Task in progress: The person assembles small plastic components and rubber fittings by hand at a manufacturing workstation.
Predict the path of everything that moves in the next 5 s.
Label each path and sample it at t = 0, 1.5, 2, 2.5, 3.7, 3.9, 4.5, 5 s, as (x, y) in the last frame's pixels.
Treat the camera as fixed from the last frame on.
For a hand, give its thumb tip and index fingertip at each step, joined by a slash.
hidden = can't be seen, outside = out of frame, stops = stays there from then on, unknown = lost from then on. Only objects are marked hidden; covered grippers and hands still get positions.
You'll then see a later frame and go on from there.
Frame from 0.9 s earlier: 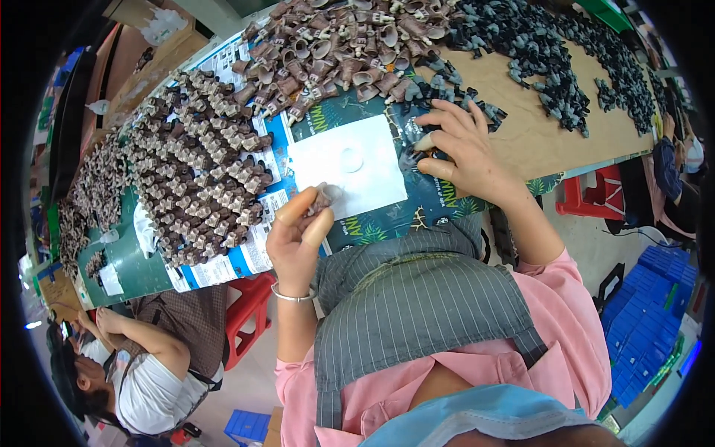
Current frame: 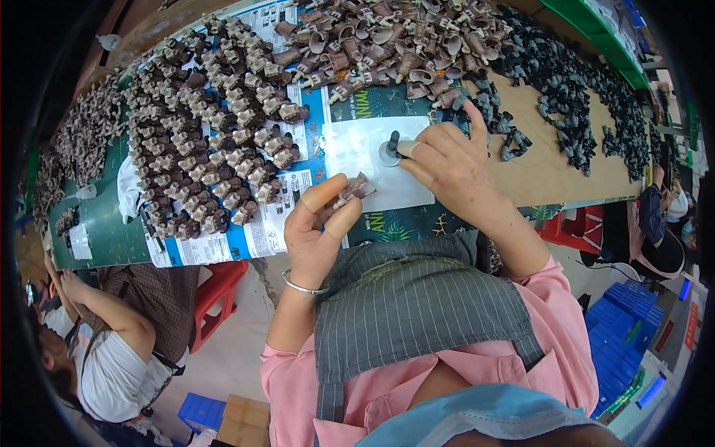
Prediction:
brown plastic figure torso: (355, 188) hidden hidden (279, 178) hidden hidden hidden (287, 173)
brown plastic figure torso: hidden hidden hidden hidden hidden hidden (331, 153) (357, 183)
gray and black figure legs: hidden hidden hidden hidden (458, 136) (458, 136) (451, 124) (390, 148)
left hand: (354, 209)/(341, 179) (328, 216)/(315, 198) (327, 214)/(314, 185) (324, 231)/(314, 219) (341, 94)/(336, 69) (345, 95)/(337, 67) (333, 170)/(314, 134) (350, 198)/(339, 170)
right hand: (408, 165)/(414, 155) (329, 227)/(326, 217) (323, 223)/(326, 211) (291, 186)/(280, 171) (456, 154)/(464, 151) (481, 149)/(484, 137) (454, 151)/(467, 142) (401, 166)/(408, 158)

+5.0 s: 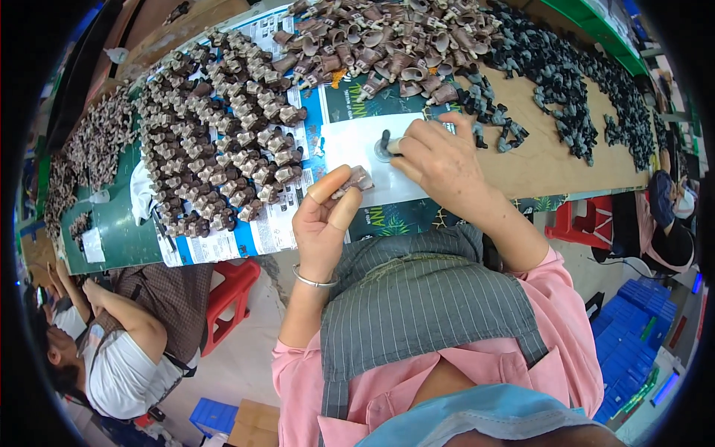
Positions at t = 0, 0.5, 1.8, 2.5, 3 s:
brown plastic figure torso: (356, 180) (367, 170) hidden (291, 130) hidden
gray and black figure legs: (385, 144) (401, 142) hidden hidden hidden
left hand: (350, 194)/(338, 168) (357, 181)/(352, 158) (371, 211)/(362, 179) (353, 209)/(343, 194) (350, 112)/(346, 88)
right hand: (398, 162)/(404, 153) (415, 160)/(416, 145) (365, 211)/(362, 199) (299, 136)/(293, 123) (475, 123)/(475, 109)

